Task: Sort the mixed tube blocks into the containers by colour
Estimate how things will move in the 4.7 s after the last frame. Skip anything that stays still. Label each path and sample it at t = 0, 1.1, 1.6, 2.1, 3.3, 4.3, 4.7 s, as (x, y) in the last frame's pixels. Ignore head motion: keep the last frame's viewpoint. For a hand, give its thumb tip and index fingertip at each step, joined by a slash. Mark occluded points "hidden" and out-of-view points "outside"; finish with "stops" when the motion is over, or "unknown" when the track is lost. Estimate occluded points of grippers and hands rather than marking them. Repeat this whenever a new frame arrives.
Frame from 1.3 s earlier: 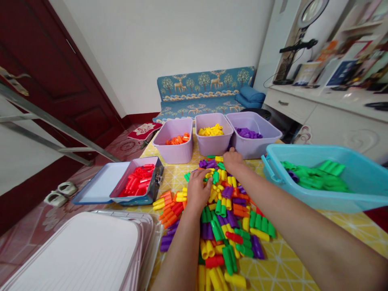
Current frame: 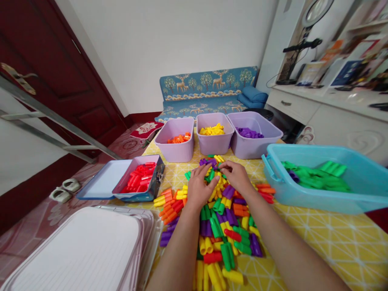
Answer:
purple tube block: hidden (234, 178) (243, 129) hidden hidden hidden hidden
left hand: (217, 177)/(213, 165) (214, 179)/(213, 168) (212, 179)/(212, 169) (211, 178)/(212, 169) (213, 178)/(211, 172) (210, 173)/(214, 177) (212, 181)/(218, 180)
right hand: (226, 168)/(221, 166) (226, 180)/(222, 178) (242, 154)/(243, 145) (290, 174)/(285, 172) (228, 175)/(228, 167) (227, 178)/(226, 171) (227, 169)/(224, 166)

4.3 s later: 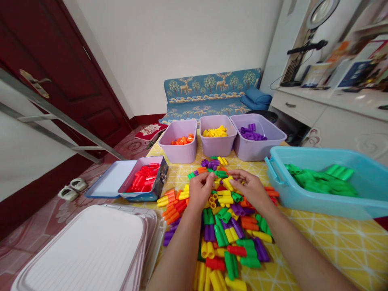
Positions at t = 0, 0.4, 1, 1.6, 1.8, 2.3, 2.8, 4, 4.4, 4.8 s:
green tube block: hidden hidden hidden (212, 171) (213, 172) (215, 178) (242, 155) hidden hidden hidden
left hand: (213, 174)/(217, 178) (215, 183)/(220, 181) (210, 173)/(209, 184) (205, 175)/(207, 170) (209, 182)/(210, 168) (208, 172)/(212, 172) (205, 170)/(209, 174) (206, 175)/(205, 167) (208, 179)/(201, 170) (207, 180)/(201, 170)
right hand: (230, 180)/(228, 173) (229, 171)/(226, 168) (228, 207)/(221, 189) (220, 173)/(215, 165) (218, 179)/(210, 168) (219, 179)/(215, 176) (242, 160)/(242, 155) (305, 151)/(287, 148) (215, 166)/(213, 158) (202, 167)/(199, 162)

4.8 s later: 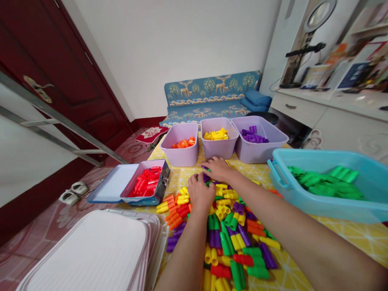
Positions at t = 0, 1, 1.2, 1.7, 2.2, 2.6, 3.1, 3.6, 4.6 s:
purple tube block: hidden (222, 185) (227, 182) (223, 177) (231, 174) (255, 123) hidden hidden hidden
green tube block: hidden hidden hidden (212, 181) (204, 176) (204, 178) (207, 178) hidden hidden
green tube block: hidden (220, 171) (220, 171) (220, 171) (220, 171) (220, 171) (225, 170) (229, 169) hidden
left hand: (210, 184)/(203, 173) (213, 187)/(210, 175) (215, 186)/(211, 176) (217, 184)/(217, 174) (208, 177)/(207, 171) (207, 178)/(207, 170) (206, 178)/(207, 171) (216, 181)/(217, 183) (207, 187)/(206, 174)
right hand: (205, 170)/(201, 165) (224, 183)/(222, 186) (228, 178)/(226, 179) (225, 177)/(223, 177) (231, 173)/(231, 172) (239, 144)/(238, 143) (217, 174)/(213, 176) (226, 168)/(225, 164) (238, 184)/(230, 173)

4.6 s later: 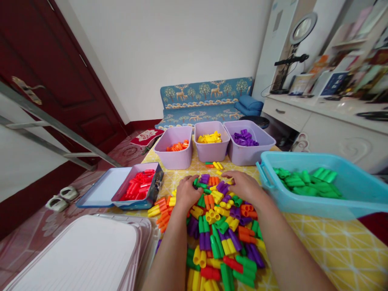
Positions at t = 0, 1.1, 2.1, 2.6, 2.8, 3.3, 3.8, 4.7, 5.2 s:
purple tube block: (205, 179) (205, 179) (208, 178) (214, 179) (215, 179) hidden hidden hidden hidden
left hand: (200, 189)/(198, 176) (203, 180)/(203, 181) (206, 184)/(207, 177) (208, 189)/(207, 182) (209, 200)/(211, 188) (198, 184)/(199, 177) (198, 176)/(200, 175) stops
right hand: (229, 186)/(221, 175) (217, 177)/(215, 172) (211, 178)/(207, 174) (215, 179)/(214, 174) (216, 179)/(214, 174) (230, 154)/(235, 145) (218, 177)/(215, 174) (228, 178)/(231, 170) (238, 175)/(229, 170)

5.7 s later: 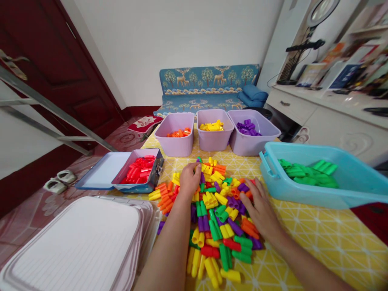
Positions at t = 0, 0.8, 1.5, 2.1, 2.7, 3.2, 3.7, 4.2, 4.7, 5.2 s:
pile of mixed tube blocks: (215, 214) (210, 211) (214, 207) (213, 208) (214, 198) stops
green tube block: (199, 160) (186, 164) stops
left hand: (199, 165)/(201, 164) (177, 188)/(172, 179) (198, 173)/(196, 165) outside/(190, 216) (209, 197)/(211, 175) (178, 207)/(185, 187) (208, 176)/(209, 168) (211, 176)/(211, 180) (213, 179)/(214, 184) (209, 182)/(212, 174)
right hand: (242, 196)/(245, 180) (234, 181)/(232, 173) (238, 180)/(236, 171) (242, 228)/(250, 192) (231, 196)/(230, 173) (234, 191)/(239, 172) (218, 191)/(218, 180) (219, 185)/(218, 181) (216, 187)/(215, 177) (224, 158)/(222, 155)

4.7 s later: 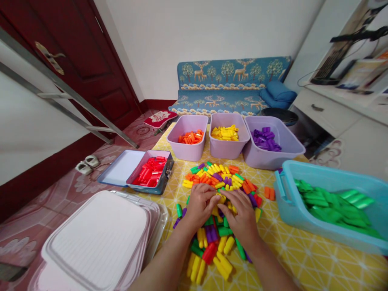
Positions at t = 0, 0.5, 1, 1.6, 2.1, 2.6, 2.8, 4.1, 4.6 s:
purple tube block: hidden hidden hidden (220, 192) (232, 186) (253, 126) hidden hidden hidden
green tube block: hidden hidden hidden hidden hidden hidden (221, 192) (223, 185) (331, 187)
left hand: (219, 195)/(220, 199) (215, 196)/(219, 188) (214, 196)/(218, 188) (210, 191)/(215, 186) (216, 197)/(221, 194) (220, 200)/(224, 190) (219, 201)/(223, 186) (215, 193)/(217, 191) (217, 195)/(219, 195)
right hand: (222, 203)/(221, 193) (233, 176)/(232, 171) (222, 173)/(219, 171) (223, 192)/(216, 187) (235, 187)/(231, 181) (240, 176)/(238, 167) (234, 190)/(231, 176) (229, 186)/(225, 179) (248, 180)/(247, 170)

